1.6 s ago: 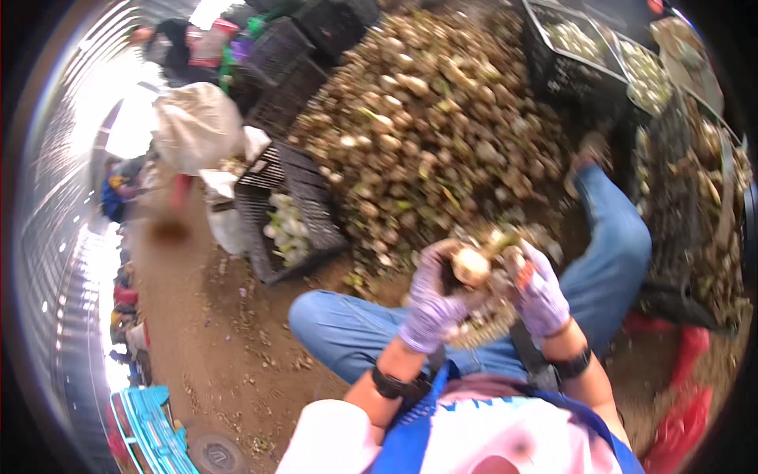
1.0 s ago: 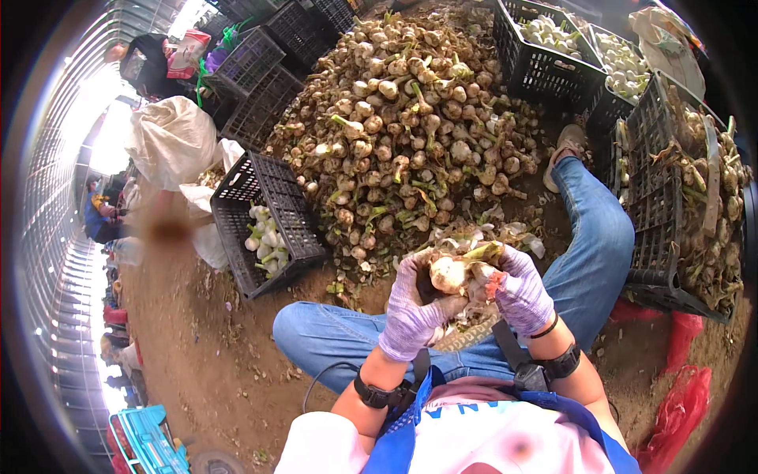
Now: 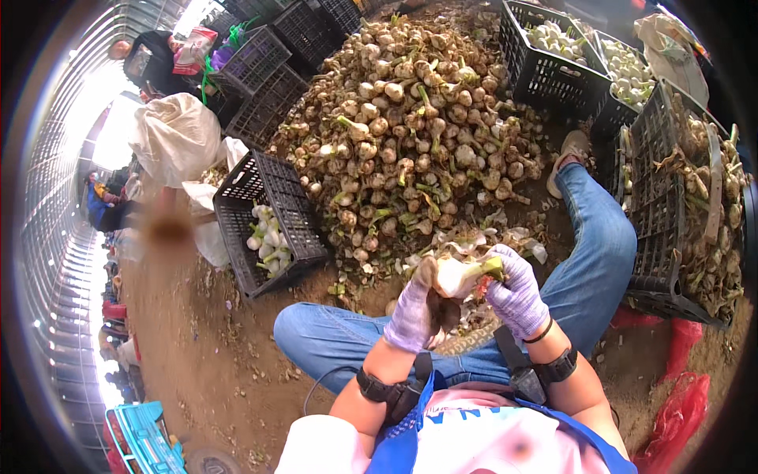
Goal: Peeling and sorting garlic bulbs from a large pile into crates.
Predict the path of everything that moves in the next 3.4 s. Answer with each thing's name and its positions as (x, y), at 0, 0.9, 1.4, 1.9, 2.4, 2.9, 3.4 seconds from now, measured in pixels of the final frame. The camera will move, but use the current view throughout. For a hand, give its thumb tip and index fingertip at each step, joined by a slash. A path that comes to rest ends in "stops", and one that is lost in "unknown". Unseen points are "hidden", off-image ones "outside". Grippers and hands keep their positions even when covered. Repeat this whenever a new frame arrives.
garlic bulb with green stem: (454, 276) (444, 276) (431, 262) (447, 276) (444, 267) (440, 250) (444, 262)
small red-handled peeling knife: (484, 284) (521, 271) (493, 287) (474, 288) (538, 253) (460, 300) (471, 312)
left hand: (424, 264)/(465, 269) (424, 253)/(448, 250) (450, 293)/(431, 239) (456, 304)/(444, 255) (415, 274)/(423, 249) (400, 252)/(427, 242) (410, 257)/(432, 250)
right hand: (484, 283)/(478, 265) (513, 272)/(484, 266) (490, 277)/(492, 243) (477, 271)/(476, 260) (527, 237)/(513, 229) (460, 282)/(468, 249) (464, 290)/(471, 257)

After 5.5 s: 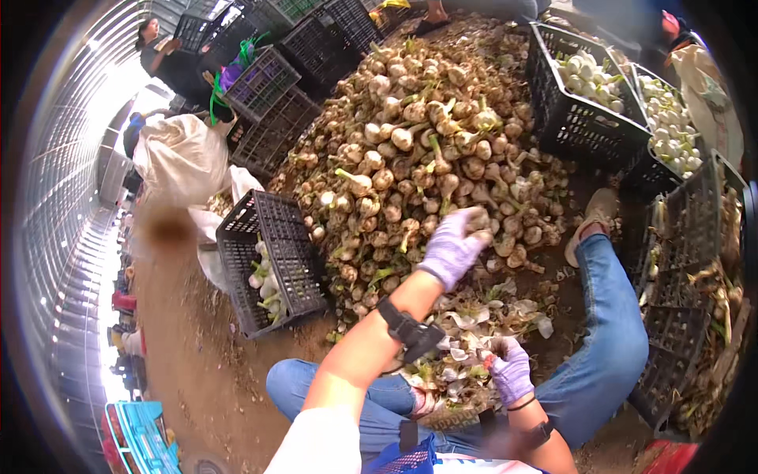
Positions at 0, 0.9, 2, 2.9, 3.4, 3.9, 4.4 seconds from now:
small garlic bulb with long green stem: (477, 220) (441, 288) (428, 401) (422, 391) (430, 394) (438, 412) (435, 412)
small red-handled peeling knife: (488, 360) (483, 367) (459, 412) (469, 416) (474, 418) (480, 433) (478, 440)
left hand: (486, 232)/(477, 208) (444, 310)/(439, 263) (415, 411)/(433, 373) (408, 384)/(428, 365) (436, 426)/(426, 371) (450, 437)/(439, 393) (443, 437)/(442, 387)
right hand: (485, 355)/(486, 348) (473, 359)/(483, 334) (448, 412)/(450, 395) (469, 387)/(457, 383) (463, 411)/(472, 380) (465, 424)/(467, 397) (463, 433)/(463, 406)

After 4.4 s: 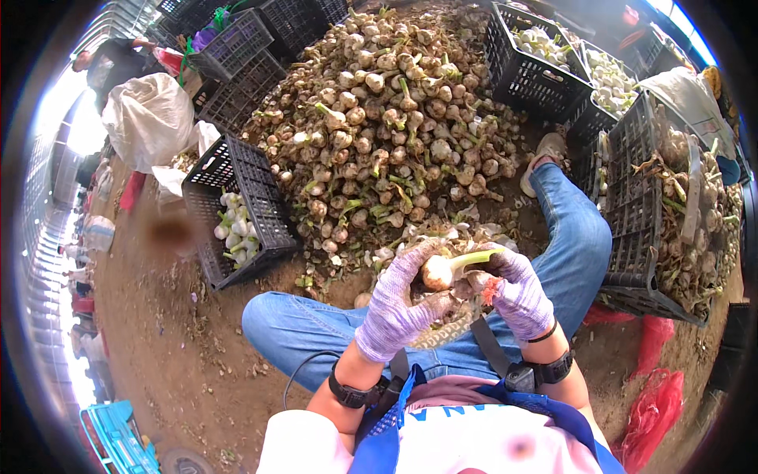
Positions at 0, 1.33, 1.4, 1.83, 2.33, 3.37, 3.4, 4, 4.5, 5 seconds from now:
small garlic bulb with long green stem: (438, 271) (443, 251) (442, 253) (407, 236) (416, 238) (529, 88) (534, 62) hidden hidden hidden
garlic bulb with thick green stem: (334, 118) (334, 118) (334, 118) (334, 118) (334, 118) (334, 118) (334, 118) (332, 118) (386, 132) (408, 266)
small red-handled peeling knife: (488, 290) (523, 257) (523, 256) (488, 282) (518, 244) (469, 274) (466, 274) (468, 271) (475, 263) (487, 264)
left hand: (451, 302)/(438, 250) (439, 265)/(440, 232) (433, 263)/(433, 234) (385, 247)/(395, 226) (394, 247)/(404, 233) (530, 102)/(517, 79) (535, 90)/(521, 65) (342, 125)/(323, 129) (409, 156)/(397, 133) (448, 278)/(417, 220)
right hand: (473, 280)/(464, 259) (519, 247)/(483, 238) (520, 246)/(491, 239) (484, 268)/(480, 233) (513, 235)/(489, 223) (464, 268)/(456, 258) (464, 268)/(457, 258) (466, 267)/(460, 260) (472, 259)/(468, 240) (481, 251)/(467, 227)

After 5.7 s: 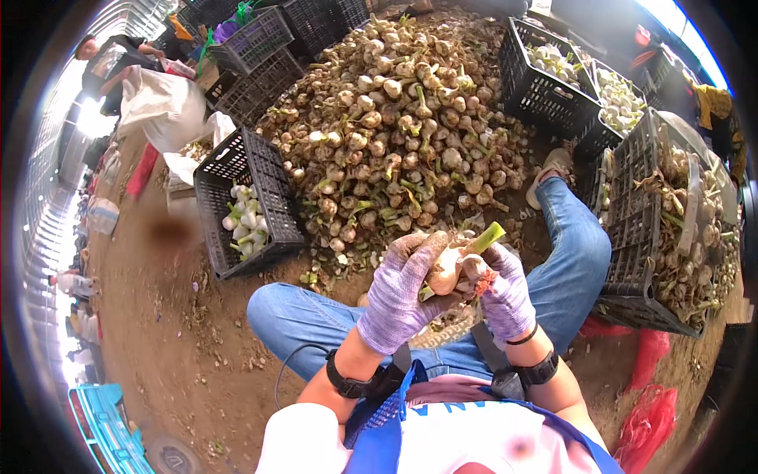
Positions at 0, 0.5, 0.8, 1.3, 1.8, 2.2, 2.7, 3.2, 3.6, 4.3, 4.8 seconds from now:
garlic bulb with thick green stem: (447, 269) (442, 272) (436, 270) (419, 275) (471, 277) (453, 278) (422, 261) (404, 224) (425, 244) (442, 259) (298, 218)
small red-handled peeling knife: (484, 281) (487, 282) (485, 283) (473, 285) (515, 262) (517, 261) (555, 266) (598, 272) (449, 298) (488, 284) (462, 290)
left hand: (459, 300)/(443, 236) (459, 310)/(437, 242) (453, 308)/(430, 243) (427, 287)/(420, 246) (465, 269)/(466, 260) (450, 294)/(456, 255) (430, 278)/(423, 263) (375, 234)/(389, 229) (392, 251)/(408, 246) (410, 254)/(415, 239) (276, 217)/(281, 214)
right hand: (473, 264)/(461, 245) (470, 268)/(458, 253) (471, 274)/(460, 254) (471, 285)/(451, 272) (509, 258)/(477, 257) (504, 256)/(481, 253) (500, 242)/(484, 239) (589, 264)/(580, 226) (453, 284)/(457, 243) (486, 272)/(481, 239) (452, 286)/(453, 277)

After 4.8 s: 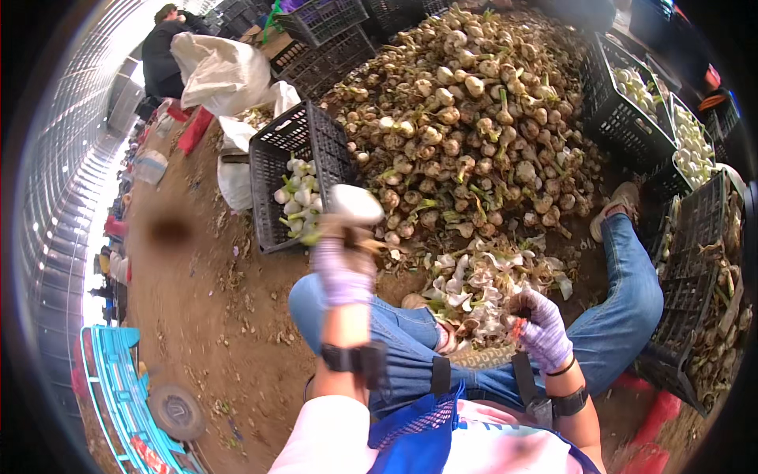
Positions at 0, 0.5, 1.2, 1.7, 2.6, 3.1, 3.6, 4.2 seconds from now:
garlic bulb with thick green stem: (354, 207) (275, 206) stops
large garlic bulb with green stem: hidden (388, 164) (488, 218) (509, 310) (496, 308) (506, 309) (489, 268) (390, 224)
small red-handled peeling knife: (518, 326) (503, 322) (522, 298) (548, 332) (539, 328) (570, 306) (658, 330) (542, 313)
left hand: (335, 213)/(341, 209) (401, 171)/(382, 158) (495, 216)/(485, 198) (513, 362)/(506, 281) (460, 267)/(514, 301) (506, 325)/(509, 289) (462, 294)/(451, 264) (364, 227)/(359, 221)
right hand: (509, 321)/(510, 309) (503, 321)/(505, 313) (516, 292)/(513, 270) (545, 315)/(540, 284) (540, 323)/(534, 295) (565, 297)/(546, 286) (658, 306)/(663, 277) (541, 309)/(530, 286)

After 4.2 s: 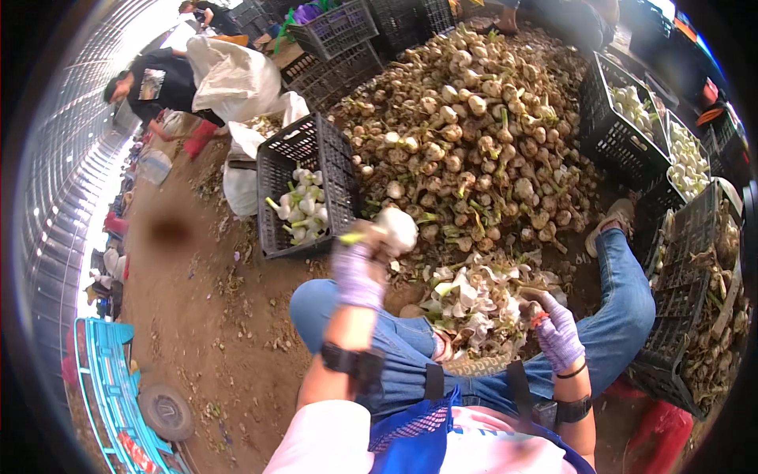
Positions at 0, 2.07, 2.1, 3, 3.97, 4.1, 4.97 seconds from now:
garlic bulb with short green stem: hidden (512, 310) (513, 310) (509, 287) (513, 300) (515, 312) (510, 298)
small red-handled peeling knife: (538, 318) (549, 332) (548, 332) (579, 310) (525, 331) (529, 325) (525, 344)
left hand: (370, 232)/(365, 226) (508, 340)/(512, 288) (509, 342)/(511, 286) (503, 307)/(504, 286) (490, 331)/(515, 326) (493, 336)/(507, 330) (480, 296)/(490, 292)
right hand: (537, 313)/(526, 292) (536, 311)/(533, 297) (537, 312)/(534, 298) (570, 309)/(554, 289) (528, 323)/(531, 305) (532, 318)/(532, 305) (521, 328)/(537, 309)

